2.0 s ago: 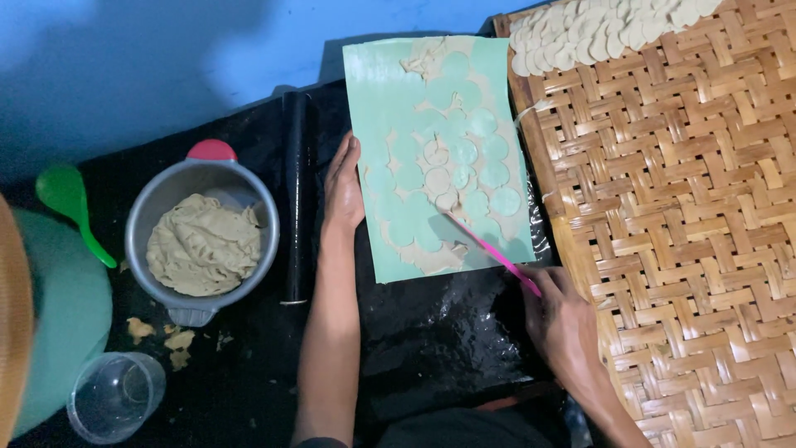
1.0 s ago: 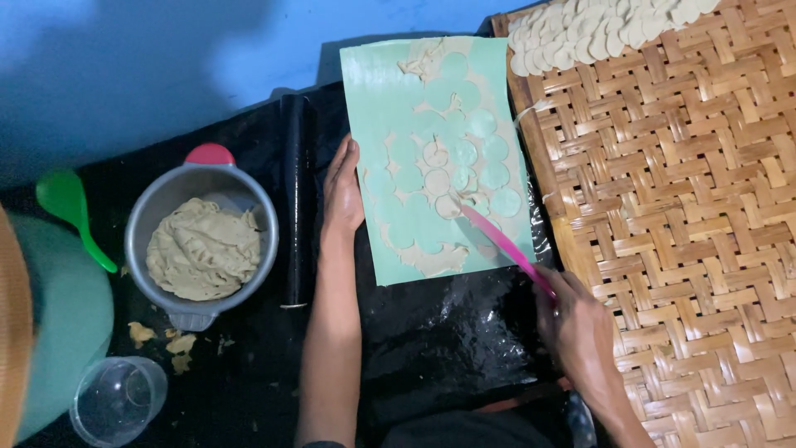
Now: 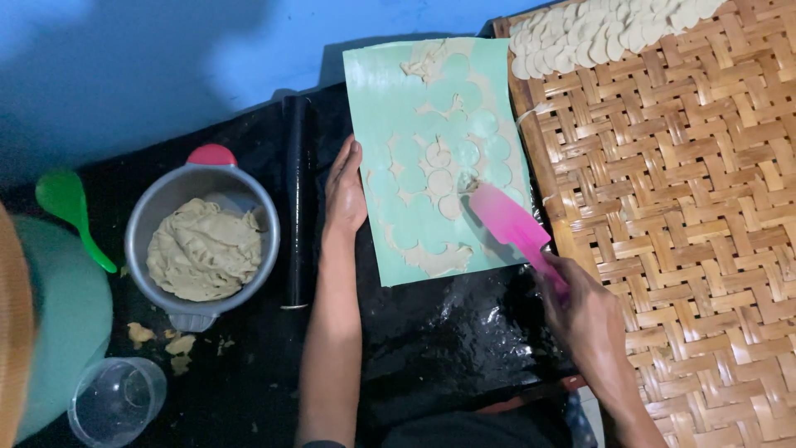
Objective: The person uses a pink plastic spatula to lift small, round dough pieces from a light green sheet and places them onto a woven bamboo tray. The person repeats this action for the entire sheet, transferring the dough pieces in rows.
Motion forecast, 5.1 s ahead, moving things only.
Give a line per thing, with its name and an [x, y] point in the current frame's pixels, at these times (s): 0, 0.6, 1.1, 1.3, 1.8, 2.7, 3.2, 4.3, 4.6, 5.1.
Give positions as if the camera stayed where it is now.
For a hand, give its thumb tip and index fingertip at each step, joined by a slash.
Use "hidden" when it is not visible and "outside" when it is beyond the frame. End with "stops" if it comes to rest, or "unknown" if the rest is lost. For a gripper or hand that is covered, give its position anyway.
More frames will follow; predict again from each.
pink plastic spatula: [516, 230] [494, 223] [620, 180] [671, 155] [738, 79] outside [606, 194] [589, 267] [573, 263] [547, 259]
light green sheet: [439, 161] [440, 163] [456, 171] [495, 200] [521, 218] [517, 218] [519, 208] stops
round dough piece: [450, 207] [451, 203] [591, 140] [656, 110] [732, 33] outside hidden hidden hidden hidden
round dough piece: [439, 183] [439, 183] [439, 183] [439, 183] [439, 183] [439, 183] [439, 183] [439, 183] [439, 183] [509, 228]
left hand: [354, 144]/[370, 127] [355, 144]/[371, 127] [374, 158]/[389, 141] [410, 178]/[421, 164] [440, 185]/[453, 175] [438, 187]/[451, 176] [437, 183]/[454, 168] [442, 193]/[451, 173] stops
right hand: [542, 273]/[551, 252] [526, 271]/[531, 255] [626, 241]/[626, 227] [670, 211]/[671, 198] [728, 122]/[742, 116] [786, 80]/outside [628, 243]/[635, 224] [601, 319]/[613, 301] [588, 318]/[595, 300] [572, 310]/[570, 295]

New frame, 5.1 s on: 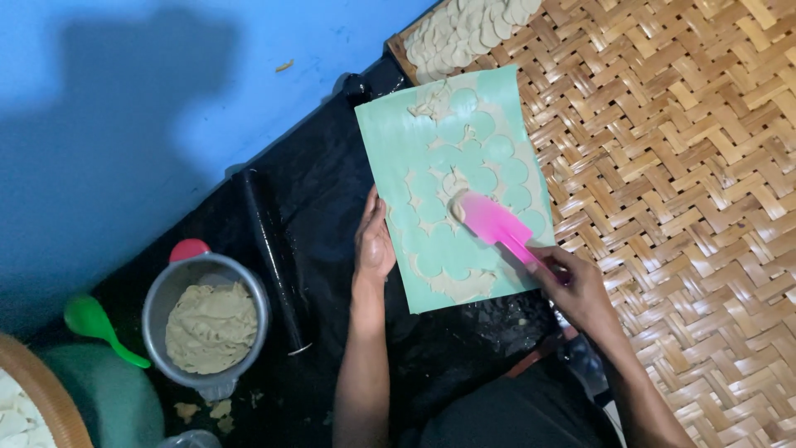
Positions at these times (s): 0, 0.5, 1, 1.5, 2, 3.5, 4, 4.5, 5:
pink plastic spatula: [499, 228] [571, 137] outside outside outside [494, 188] [506, 202] [520, 185] [519, 171]
light green sheet: [455, 190] [460, 194] [455, 196] [456, 201] [454, 198] [455, 186] [458, 182] [461, 175] [463, 174]
round dough piece: [459, 209] [535, 104] outside hidden hidden hidden hidden hidden hidden
right hand: [534, 267]/[531, 254] [591, 189]/[586, 183] outside outside outside [529, 237]/[523, 209] [546, 250]/[546, 223] [555, 240]/[553, 214] [552, 226]/[549, 199]

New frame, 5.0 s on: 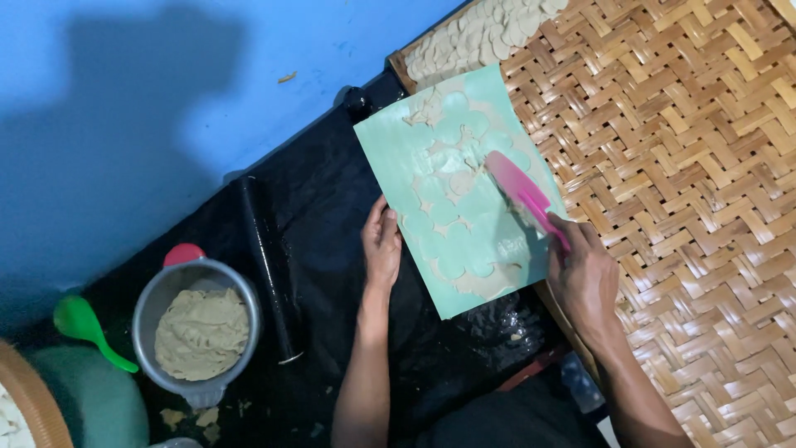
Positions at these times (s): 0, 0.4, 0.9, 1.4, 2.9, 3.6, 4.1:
pink plastic spatula: [522, 192] [514, 187] [515, 198] [503, 206] outside [594, 112] [478, 217]
light green sheet: [466, 192] [466, 193] [467, 195] [470, 197] [478, 209] [476, 193] [385, 241]
left hand: [392, 211]/[394, 191] [393, 211]/[395, 191] [394, 211]/[396, 192] [394, 214]/[396, 194] [393, 220]/[397, 201] [405, 216]/[399, 192] [318, 258]/[315, 239]
right hand: [553, 246]/[551, 219] [546, 241]/[545, 214] [543, 241]/[546, 223] [541, 248]/[539, 233] outside [617, 161]/[622, 146] [516, 256]/[517, 238]

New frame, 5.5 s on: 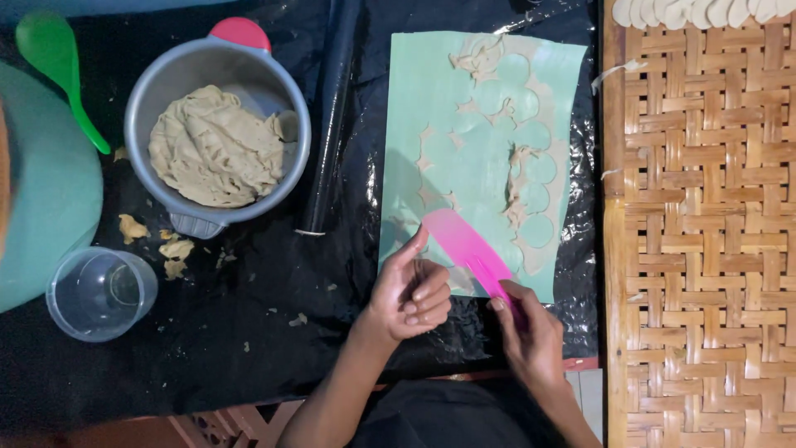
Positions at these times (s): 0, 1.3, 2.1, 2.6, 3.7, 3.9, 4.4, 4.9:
pink plastic spatula: [474, 255] [481, 256] [558, 242] [578, 253] [541, 261] [528, 290] [465, 231] [574, 255]
leftover dough scrap: [462, 276] [462, 276] [462, 276] [462, 276] [440, 264] [434, 261] [436, 200] [465, 208]
left hand: [418, 228]/[408, 291] [431, 230]/[431, 318] [442, 271]/[440, 286] [387, 267]/[415, 285] [379, 265]/[409, 283] [376, 266]/[403, 281] [383, 269]/[410, 279] [404, 259]/[392, 227]
right hand: [498, 301]/[503, 283] [504, 310]/[511, 295] [576, 300]/[583, 285] [594, 304]/[602, 285] [574, 327]/[573, 292] [577, 336]/[576, 311] [506, 263]/[491, 284] [609, 317]/[613, 298]

